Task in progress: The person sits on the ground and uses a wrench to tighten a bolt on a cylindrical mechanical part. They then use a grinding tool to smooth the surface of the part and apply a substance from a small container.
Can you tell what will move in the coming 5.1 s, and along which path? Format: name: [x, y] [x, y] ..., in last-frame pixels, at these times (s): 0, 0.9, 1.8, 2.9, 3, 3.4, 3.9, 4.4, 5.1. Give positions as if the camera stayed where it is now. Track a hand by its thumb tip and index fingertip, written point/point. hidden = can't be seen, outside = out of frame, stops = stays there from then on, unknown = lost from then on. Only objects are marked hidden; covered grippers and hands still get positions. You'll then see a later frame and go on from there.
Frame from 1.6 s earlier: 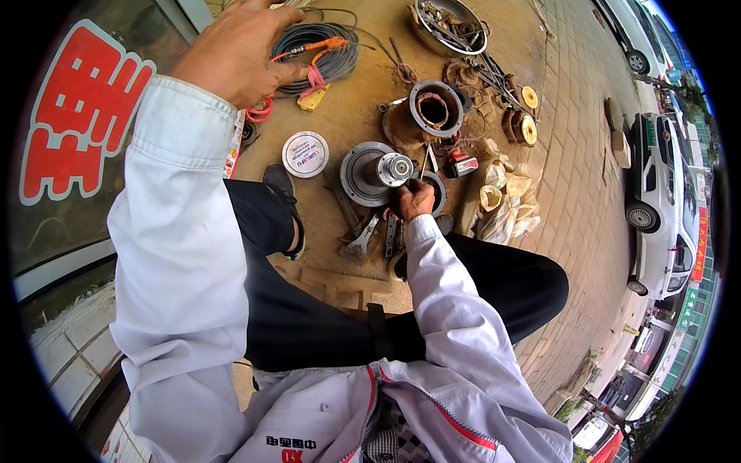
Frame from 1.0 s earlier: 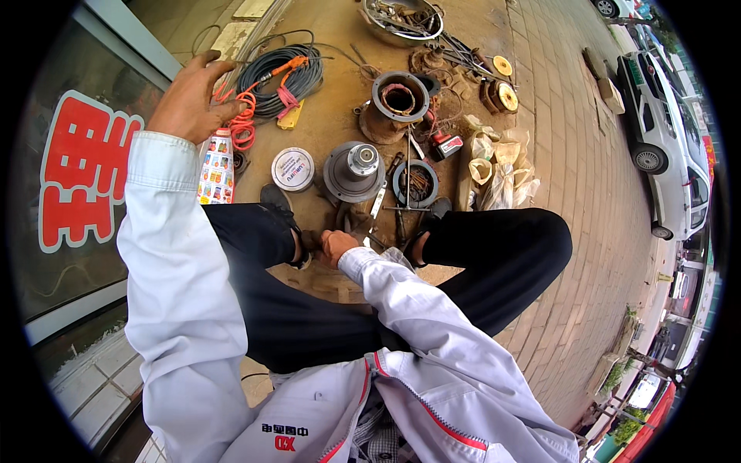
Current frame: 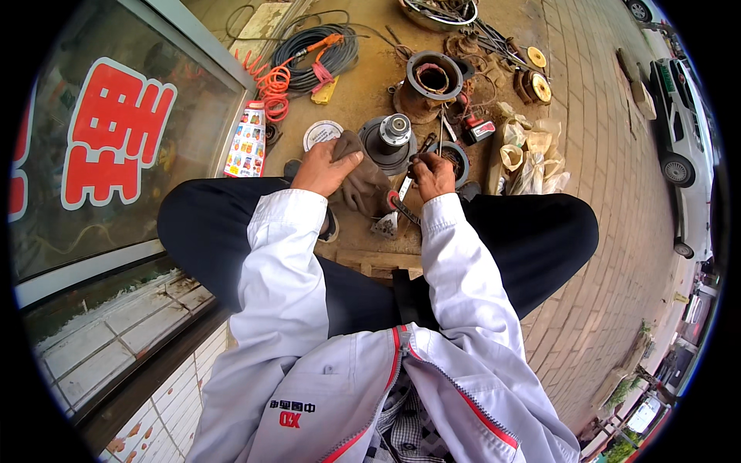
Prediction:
brown cloth rag: [365, 183] [376, 185] [361, 172] [378, 197] [385, 197] [443, 197] [427, 140] [377, 133] [410, 175]
grey motor rotor with bearing and round flange: [388, 141] [388, 141] [388, 141] [388, 141] [388, 141] [388, 141] [386, 147] [386, 161] [389, 147]
left hand: [359, 157]/[354, 154] [360, 134]/[357, 120] [375, 186]/[370, 170] [394, 181]/[395, 180] [400, 179]/[402, 178] [356, 129]/[360, 126] [388, 177]/[361, 124] [395, 181]/[359, 132] [394, 176]/[363, 127]
right hand: [413, 161]/[411, 161] [397, 189]/[403, 155] [396, 187]/[401, 153] [399, 169]/[388, 176] [407, 169]/[387, 171] [479, 156]/[464, 148] [429, 141]/[436, 125] [389, 134]/[375, 121] [409, 173]/[414, 161]

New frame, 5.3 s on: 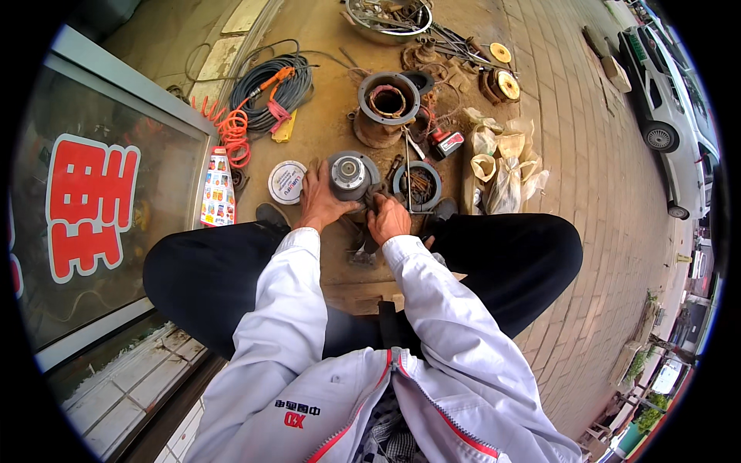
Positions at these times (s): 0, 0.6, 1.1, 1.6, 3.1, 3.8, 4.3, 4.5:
brown cloth rag: [373, 208] [370, 201] [393, 213] [388, 211] [372, 191] [386, 211] [367, 193] [362, 176]
grey motor rotor with bearing and round flange: [350, 176] [338, 181] [337, 179] [337, 179] [335, 184] [339, 179] [331, 182] [332, 181]
left hand: [354, 207]/[325, 157] [352, 193]/[323, 162] [353, 191]/[319, 165] [351, 193]/[322, 157] [350, 196]/[322, 157] [354, 192]/[317, 160] [352, 187]/[311, 167] [352, 187]/[304, 173]
right hand: [370, 212]/[375, 198] [375, 194]/[375, 175] [361, 218]/[369, 195] [364, 222]/[371, 193] [374, 194]/[368, 164] [363, 228]/[370, 193] [365, 202]/[364, 167] [369, 181]/[359, 158]

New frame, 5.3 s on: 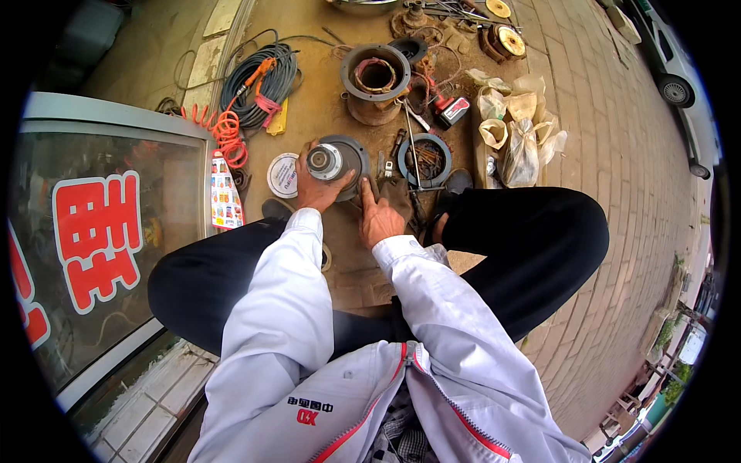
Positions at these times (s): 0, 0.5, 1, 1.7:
brown cloth rag: [390, 197] [369, 157] [390, 198] [370, 166]
left hand: [349, 174]/[314, 142] [352, 174]/[309, 141] [355, 174]/[308, 157] [352, 180]/[314, 144]
right hand: [369, 212]/[367, 178] [376, 161]/[363, 137] [361, 221]/[368, 183] [371, 181]/[364, 146]

